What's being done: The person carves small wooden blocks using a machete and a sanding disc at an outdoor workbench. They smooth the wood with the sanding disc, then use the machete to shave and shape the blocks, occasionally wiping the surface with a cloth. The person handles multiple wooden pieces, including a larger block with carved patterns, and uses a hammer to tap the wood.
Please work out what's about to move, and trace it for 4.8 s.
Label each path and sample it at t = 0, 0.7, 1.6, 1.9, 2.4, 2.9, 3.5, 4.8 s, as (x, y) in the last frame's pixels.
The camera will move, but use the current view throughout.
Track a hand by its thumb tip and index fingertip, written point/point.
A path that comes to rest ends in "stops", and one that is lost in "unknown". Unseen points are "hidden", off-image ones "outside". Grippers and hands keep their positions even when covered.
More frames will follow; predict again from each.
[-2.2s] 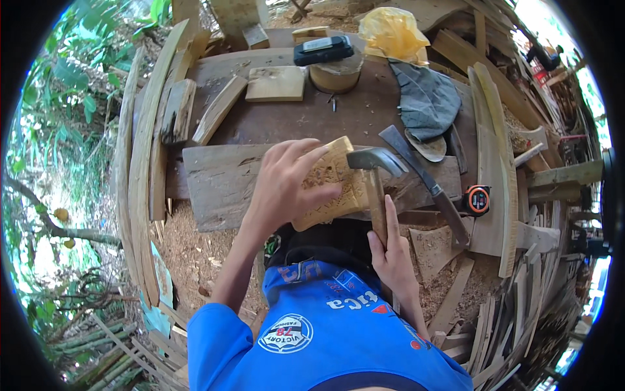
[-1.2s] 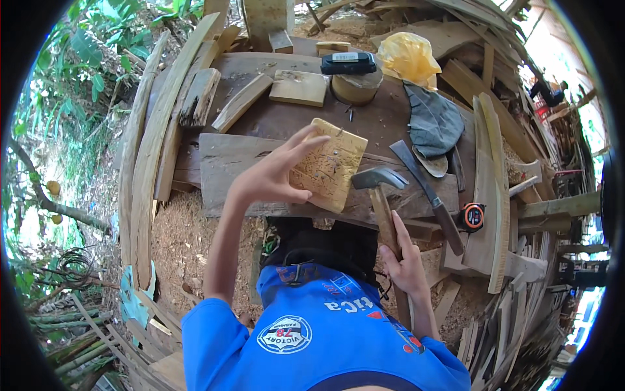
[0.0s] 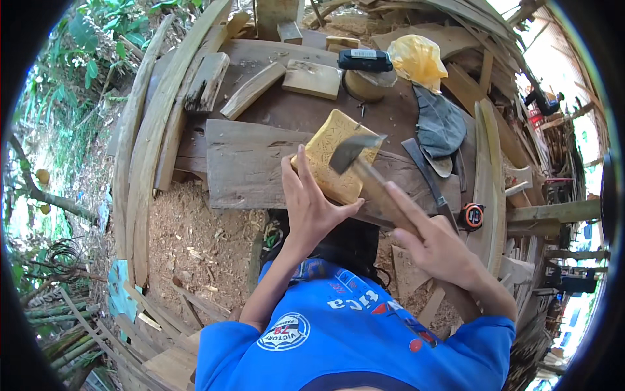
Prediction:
carved square wooden block: (337, 156) (335, 158) (338, 157) (340, 156) (338, 158) (335, 154) (345, 150) (347, 165)
claw hammer with wooden handle: (381, 191) (503, 141) (419, 177) (389, 194) (405, 175) (474, 203) (479, 209) (477, 206)
left hand: (355, 202)/(299, 147) (352, 201)/(297, 148) (354, 201)/(303, 147) (355, 203)/(304, 148) (354, 202)/(303, 149) (343, 198)/(342, 163) (359, 193)/(350, 147) (329, 158)/(317, 113)
right hand: (404, 232)/(402, 176) (457, 208)/(483, 152) (423, 223)/(430, 175) (411, 229)/(421, 178) (417, 227)/(424, 177) (471, 230)/(482, 222) (476, 224)/(483, 223) (475, 222)/(484, 221)

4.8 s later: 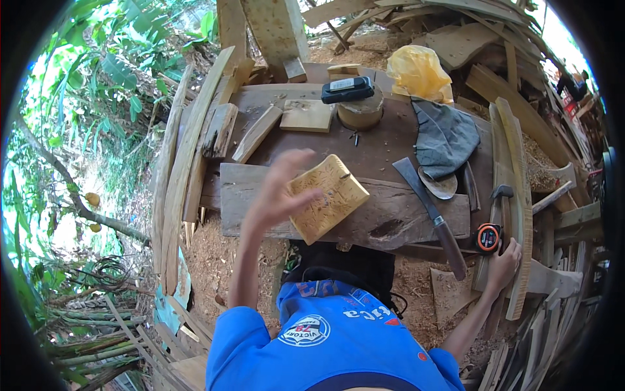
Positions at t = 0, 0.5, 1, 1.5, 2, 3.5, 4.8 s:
carved square wooden block: (326, 198) (334, 207) (334, 207) (334, 207) (334, 207) (334, 207) (276, 169)
narrow tapered wooden piece: (258, 134) (258, 134) (258, 130) (290, 151) (310, 163) stops
grey-blue cloth: (444, 137) (444, 137) (444, 137) (444, 137) (447, 128) (288, 80) hidden
left hand: (316, 192)/(303, 151) (244, 196)/(231, 169) (261, 148)/(242, 132) (274, 165)/(274, 146) (433, 132)/(432, 119) (268, 66)/(272, 64) (283, 185)/(268, 130)

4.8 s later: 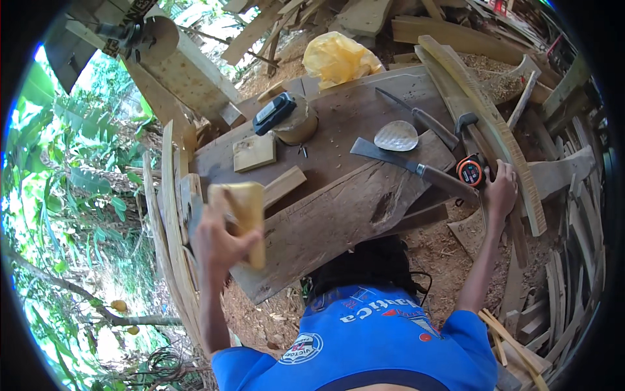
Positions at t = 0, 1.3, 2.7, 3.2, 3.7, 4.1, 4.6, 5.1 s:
carved square wooden block: (240, 217) (207, 187) stops
claw hammer with wooden handle: (482, 152) (477, 192) stops
narrow tapered wooden piece: (281, 186) (276, 188) (264, 224) (268, 247) (275, 257) (287, 240) (293, 230) (293, 225)
grey-blue cloth: hidden (490, 157) (444, 115) stops
machete with wooden handle: (414, 167) (414, 167) (409, 172) (401, 195) (359, 196) (314, 289) (338, 215) (347, 208)
left hand: (255, 227)/(220, 187) (280, 202)/(261, 182) (246, 219)/(230, 189) (246, 263)/(249, 249) (256, 268)/(248, 254) (266, 254)/(266, 256) (278, 228)/(277, 244) (293, 250)/(293, 254)
right hand: (488, 169)/(499, 161) (489, 161)/(503, 152) (413, 168)/(421, 165) (502, 186)/(499, 137) (337, 179)/(349, 167) (470, 314)/(481, 294) (346, 193)/(365, 186) (346, 183)/(371, 172)

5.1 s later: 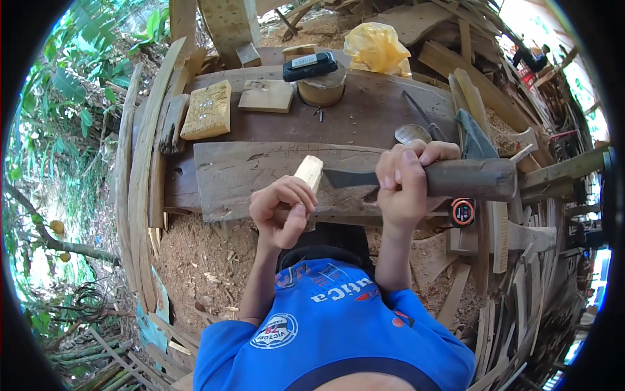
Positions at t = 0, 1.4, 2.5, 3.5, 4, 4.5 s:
narrow tapered wooden piece: (306, 180) (306, 194) (290, 189) (305, 169) (301, 183) (305, 185)
machete with wooden handle: (405, 178) (455, 203) (392, 164) (493, 164) (458, 165) (449, 160)
left hand: (302, 205)/(299, 210) (286, 172)/(288, 178) (257, 168)/(257, 170) (321, 194)/(296, 146) (328, 215)/(287, 165) (332, 216)/(294, 164)
right hand: (412, 155)/(437, 155) (516, 197)/(514, 213) (391, 134)/(404, 139) (603, 177)/(593, 150) (590, 126)/(561, 113) (579, 92)/(549, 76)

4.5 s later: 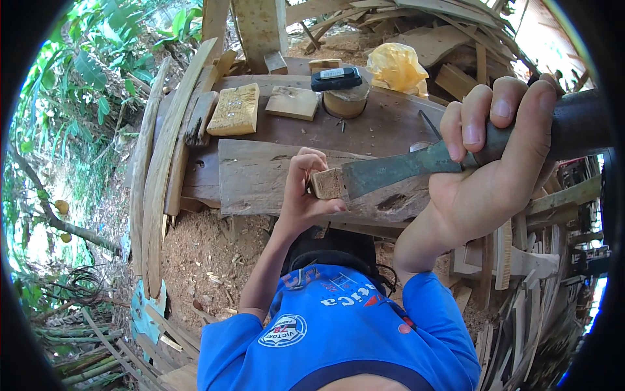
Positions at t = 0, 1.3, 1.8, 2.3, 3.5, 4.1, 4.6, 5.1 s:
narrow tapered wooden piece: (328, 184) (341, 113) (330, 113) (329, 107) (327, 90) (312, 144) (296, 146) (306, 157)
machete with wooden handle: (459, 156) hidden (457, 38) (439, 18) (377, 53) (418, 98) (415, 138) (469, 180)
left hand: (350, 215)/(319, 164) (339, 107)/(324, 118) (334, 101)/(322, 112) (335, 90)/(322, 98) (330, 76)/(319, 97) (297, 115)/(300, 128) (271, 119)/(277, 123) (286, 140)/(290, 145)

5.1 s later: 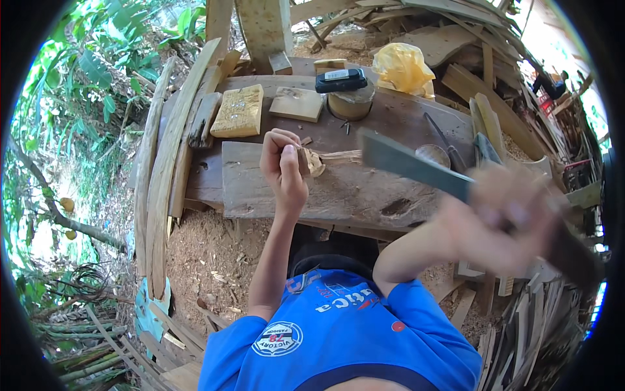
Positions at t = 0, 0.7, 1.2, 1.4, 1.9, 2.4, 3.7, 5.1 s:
narrow tapered wooden piece: (309, 162) (313, 178) (324, 177) (323, 178) (317, 182) (305, 159) (292, 142) (327, 146)
machete with wooden handle: (474, 193) (429, 221) (422, 229) (429, 226) (426, 248) (399, 175) (402, 139) (386, 145)
left hand: (288, 145)/(292, 150) (298, 164)/(292, 176) (320, 177)/(314, 184) (323, 184)/(315, 192) (305, 182)/(300, 186) (280, 139)/(300, 132) (263, 117)/(276, 123) (315, 129)/(315, 139)
right hand: (542, 204)/(543, 214) (475, 266)/(493, 249) (417, 241)/(448, 241) (457, 281)/(491, 266) (449, 314)/(472, 304) (386, 153)/(410, 150) (404, 110)/(421, 109) (375, 125)/(389, 124)

